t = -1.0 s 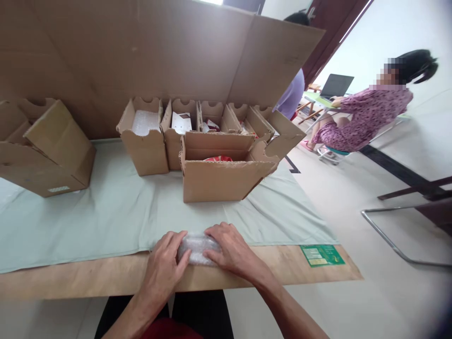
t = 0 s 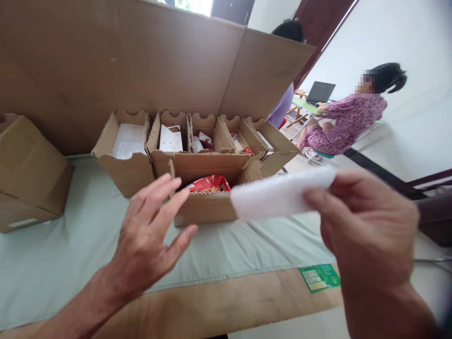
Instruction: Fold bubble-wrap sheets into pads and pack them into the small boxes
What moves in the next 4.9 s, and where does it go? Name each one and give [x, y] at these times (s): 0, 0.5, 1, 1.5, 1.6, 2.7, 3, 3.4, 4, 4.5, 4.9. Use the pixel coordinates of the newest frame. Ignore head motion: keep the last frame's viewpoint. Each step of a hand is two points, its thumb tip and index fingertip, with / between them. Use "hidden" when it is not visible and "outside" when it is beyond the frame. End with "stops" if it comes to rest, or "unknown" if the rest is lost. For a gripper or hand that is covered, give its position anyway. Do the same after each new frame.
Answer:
bubble-wrap sheet: [282, 195] [236, 186] [233, 179] [235, 186] [235, 185] [220, 240] [196, 257] [102, 248] [94, 233] [65, 178] hidden
small cardboard box with red packets: [210, 188] [214, 187] [214, 189] [212, 195] [214, 196] [189, 250] [159, 270] [61, 244] [80, 219] [66, 175] [76, 161]
left hand: [189, 220]/[192, 194] [190, 207]/[200, 207] [192, 207]/[200, 210] [188, 209]/[197, 196] [177, 214]/[178, 189] [117, 304]/[125, 258] [76, 327]/[94, 292] outside unknown
right hand: [293, 186]/[297, 179] [237, 176]/[241, 179] [236, 172]/[235, 169] [240, 177]/[244, 179] [265, 169]/[264, 177] [225, 279]/[230, 275] [202, 306]/[209, 289] [116, 324]/[102, 290] [109, 278]/[117, 237] [100, 239]/[102, 202] [106, 238]/[100, 212]

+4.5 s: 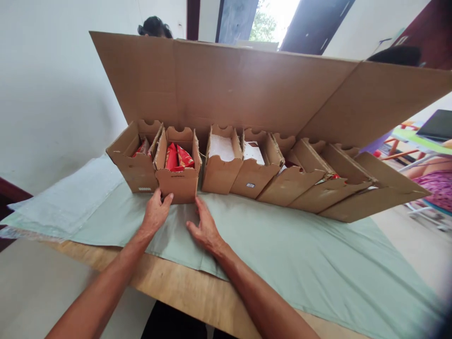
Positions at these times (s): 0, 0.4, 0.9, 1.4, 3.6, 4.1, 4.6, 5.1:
small cardboard box with red packets: [179, 167] [182, 158] stops
small cardboard box with white label and pink packets: [136, 158] [136, 158] [143, 156] [153, 191] [286, 214] stops
bubble-wrap sheet: hidden hidden hidden hidden [78, 188] [73, 189] [176, 236] [211, 285]
left hand: [172, 192]/[170, 188] [176, 183]/[175, 176] [130, 164]/[132, 151] [158, 201]/[157, 207] [7, 185]/[8, 181] [9, 179]/[17, 179] [172, 287]/[173, 288] outside
right hand: [186, 221]/[192, 193] [189, 222]/[188, 200] [190, 221]/[185, 206] [205, 222]/[200, 214] unknown

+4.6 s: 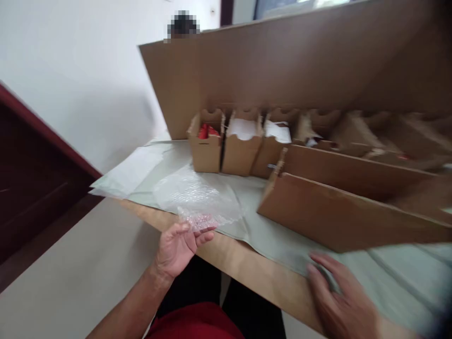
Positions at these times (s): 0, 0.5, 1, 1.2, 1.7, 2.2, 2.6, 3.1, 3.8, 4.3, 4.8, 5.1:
small cardboard box with white label and pink packets: [346, 202] [346, 202] [324, 197] [337, 199] [355, 200] [403, 214] stops
bubble-wrap sheet: [196, 200] [223, 238] [222, 238] [226, 241] [233, 249] [232, 246] [217, 241] [219, 240] [228, 232] [231, 234] [234, 235] [234, 238]
left hand: [190, 224]/[191, 226] [283, 319]/[293, 310] [281, 314]/[287, 319] [295, 319]/[298, 325] outside [248, 221]/[249, 208] [187, 214]/[190, 197] [185, 248]/[200, 244] [190, 214]/[187, 216] [192, 210]/[186, 208] [192, 211]/[183, 208] [197, 195]/[197, 192]
right hand: [310, 265]/[307, 256] [339, 246]/[331, 232] [408, 225]/[425, 205] [419, 229]/outside [440, 220]/[438, 211] [322, 274]/[313, 248] [255, 255]/[251, 235] [267, 310]/[259, 275] [291, 261]/[292, 270] [294, 260]/[294, 254] [291, 255]/[297, 259] [295, 289]/[294, 257]

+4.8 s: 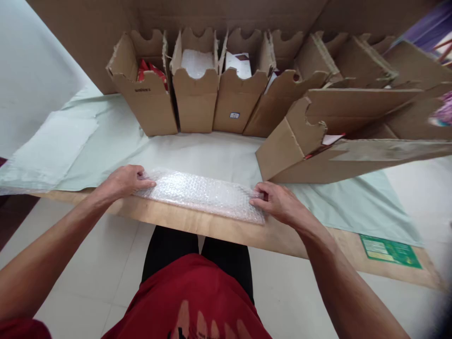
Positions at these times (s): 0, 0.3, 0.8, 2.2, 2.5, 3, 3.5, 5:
bubble-wrap sheet: [203, 195] [202, 198] [211, 205] [214, 176] [216, 175] [214, 173] [214, 174] [211, 187]
left hand: [153, 183]/[141, 182] [151, 163]/[152, 159] [201, 166]/[215, 161] [194, 195]/[200, 185] [199, 192]/[208, 186] [197, 198]/[202, 191] [196, 204]/[209, 198] [204, 178]/[200, 171]
right hand: [253, 199]/[258, 200] [256, 227]/[255, 201] [217, 258]/[208, 243] [225, 194]/[223, 178] [219, 201]/[211, 185] [212, 201]/[205, 187] [222, 202]/[213, 197] [215, 189]/[216, 175]

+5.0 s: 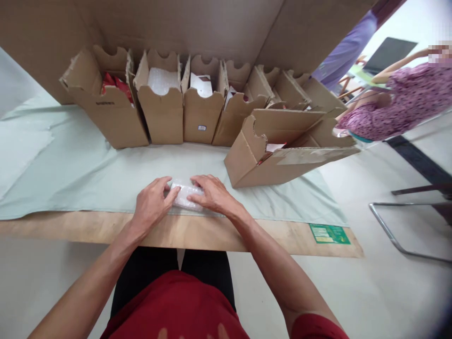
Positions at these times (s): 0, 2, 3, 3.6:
small cardboard box with white label and pink packets: [284, 149] [290, 145] [279, 164] [251, 159]
bubble-wrap sheet: [185, 195] hidden [303, 157] [268, 151]
left hand: [176, 186]/[173, 180] [277, 157]/[277, 164] [245, 194]/[231, 167] [197, 203]/[183, 170]
right hand: [188, 197]/[189, 183] [297, 148]/[301, 151] [303, 191]/[304, 180] [268, 201]/[270, 191]

